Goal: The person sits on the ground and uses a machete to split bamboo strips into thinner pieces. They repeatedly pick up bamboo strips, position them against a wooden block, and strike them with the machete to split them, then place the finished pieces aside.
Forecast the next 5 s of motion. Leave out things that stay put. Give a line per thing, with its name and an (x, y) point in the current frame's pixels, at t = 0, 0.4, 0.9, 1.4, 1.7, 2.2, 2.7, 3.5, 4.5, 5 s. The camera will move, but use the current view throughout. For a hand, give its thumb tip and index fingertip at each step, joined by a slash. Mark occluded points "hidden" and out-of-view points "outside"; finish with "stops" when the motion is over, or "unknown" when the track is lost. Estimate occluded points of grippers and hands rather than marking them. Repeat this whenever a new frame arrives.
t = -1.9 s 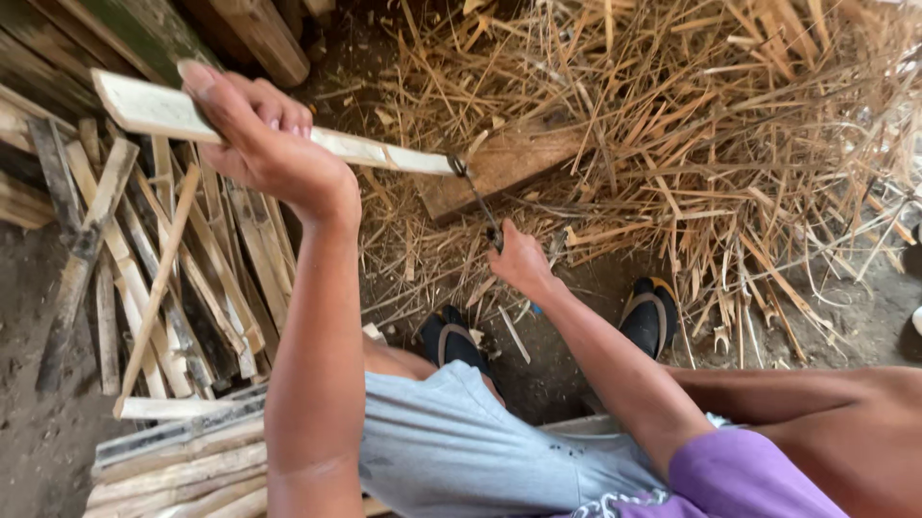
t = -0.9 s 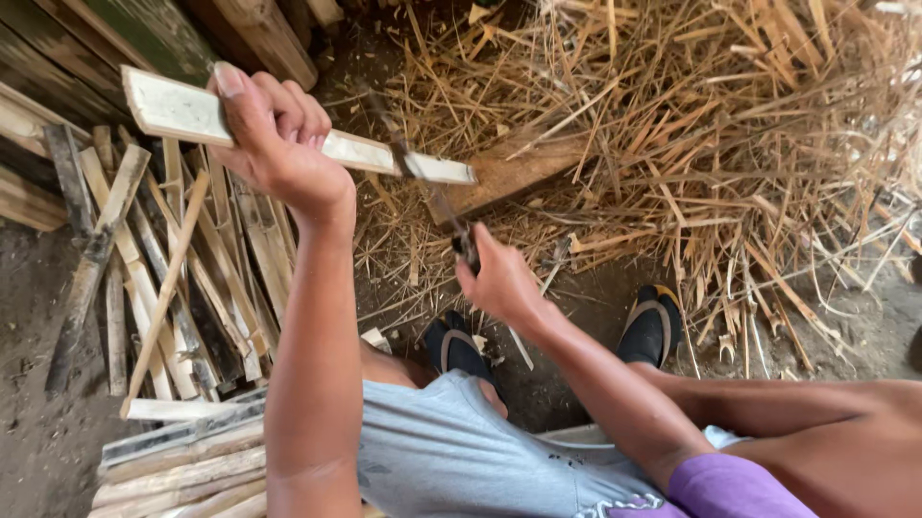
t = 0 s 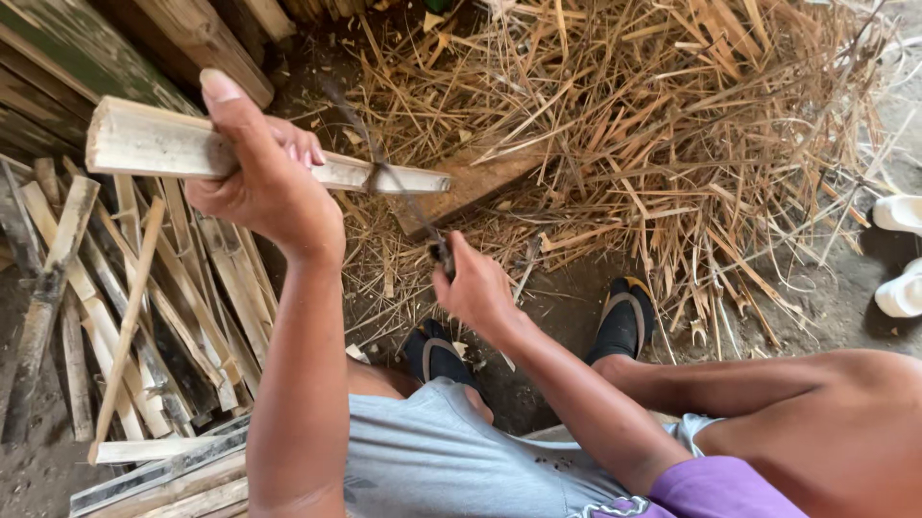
machete with dark handle: (396, 184) (464, 213) (488, 199) (413, 160) (471, 188) (460, 180) (475, 216) (171, 421) (198, 337) (202, 250)
pale bamboo strip: (317, 167) (308, 169) (320, 148) (297, 94) (327, 109) (337, 111) (330, 108) (145, 470) (205, 477) (205, 477)
bamboo strip with dark stains: hidden hidden hidden hidden hidden hidden hidden hidden (178, 331) (94, 356)
left hand: (229, 99)/(276, 144) (238, 102)/(264, 144) (245, 73)/(269, 113) (311, 62)/(286, 77) (297, 53)/(274, 63) (295, 62)/(216, 50) (379, 104)/(356, 102) (159, 461)/(130, 495) (213, 360)/(204, 361) (50, 321)/(38, 316)
right hand: (446, 267)/(458, 251) (484, 272)/(496, 259) (505, 262)/(519, 242) (470, 262)/(481, 255) (492, 251)/(506, 240) (479, 250)/(489, 237) (486, 268)/(496, 261) (268, 429)/(264, 401) (253, 370)/(267, 354) (266, 306)/(282, 285)

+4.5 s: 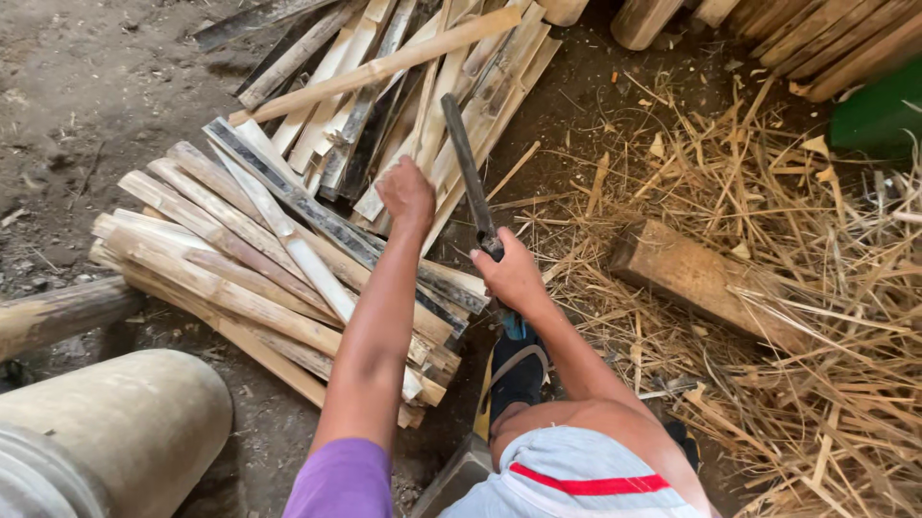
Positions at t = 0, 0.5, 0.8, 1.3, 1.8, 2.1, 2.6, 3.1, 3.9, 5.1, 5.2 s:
machete with dark handle: (470, 176) (624, 163) (755, 245) (816, 356) (880, 340) (858, 332) (785, 282) (723, 280) (709, 318) (913, 375) outside
bamboo strip with dark stains: (426, 129) (617, 231) (756, 305) outside outside outside outside outside outside outside outside
left hand: (418, 179)/(410, 170) (670, 183)/(653, 157) unknown
right hand: (473, 248)/(487, 246) (592, 254)/(614, 251) (683, 328)/(704, 329) (758, 433)/(781, 440) (791, 471)/(808, 468) (775, 449)/(798, 439) (731, 405)/(750, 399) (704, 378)/(712, 366) (679, 367)/(712, 360) (817, 516)/(853, 497) outside/(840, 513)

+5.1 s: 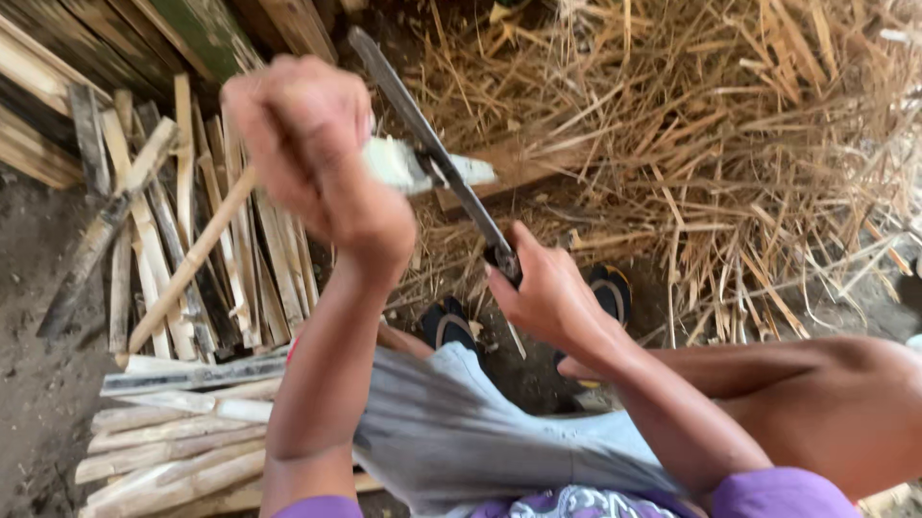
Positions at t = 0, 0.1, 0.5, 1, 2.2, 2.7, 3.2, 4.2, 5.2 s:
machete with dark handle: (436, 154) (438, 153) (430, 150) (442, 162) (466, 153) (487, 170) (516, 205) (467, 163) (429, 173)
bamboo strip with dark stains: (403, 167) (405, 162) (407, 183) (416, 194) (365, 148) (354, 148) (374, 145) (370, 147) (351, 160)
left hand: (299, 106)/(331, 108) (316, 99)/(336, 96) (356, 151)/(344, 134) (370, 189)/(355, 176) (229, 113)/(277, 134) (210, 105)/(268, 122) (251, 94)/(330, 90) (289, 81)/(322, 139) (245, 97)/(289, 144)
right hand: (491, 275)/(517, 241) (492, 274)/(512, 258) (485, 259)/(500, 235) (489, 262)/(508, 239) (498, 232)/(501, 222) (505, 236)/(515, 226) (528, 257)/(537, 242) (511, 256)/(524, 239) (494, 265)/(501, 257)

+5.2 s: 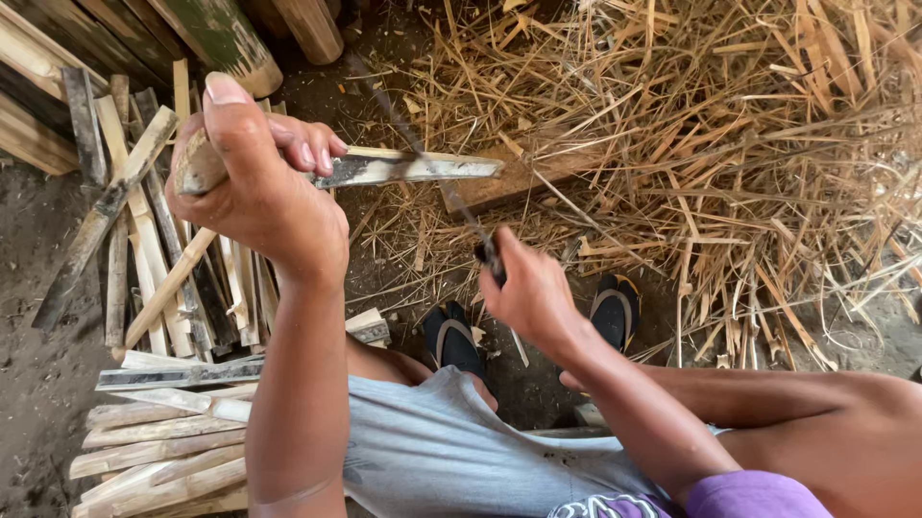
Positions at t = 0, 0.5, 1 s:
machete with dark handle: (432, 170) (468, 179) (516, 197)
bamboo strip with dark stains: (346, 167) (317, 163) (308, 148)
left hand: (228, 97)/(278, 149) (194, 74)/(242, 116) (188, 72)/(238, 110)
right hand: (497, 269)/(506, 259) (510, 238)/(522, 224) (517, 260)/(540, 233)

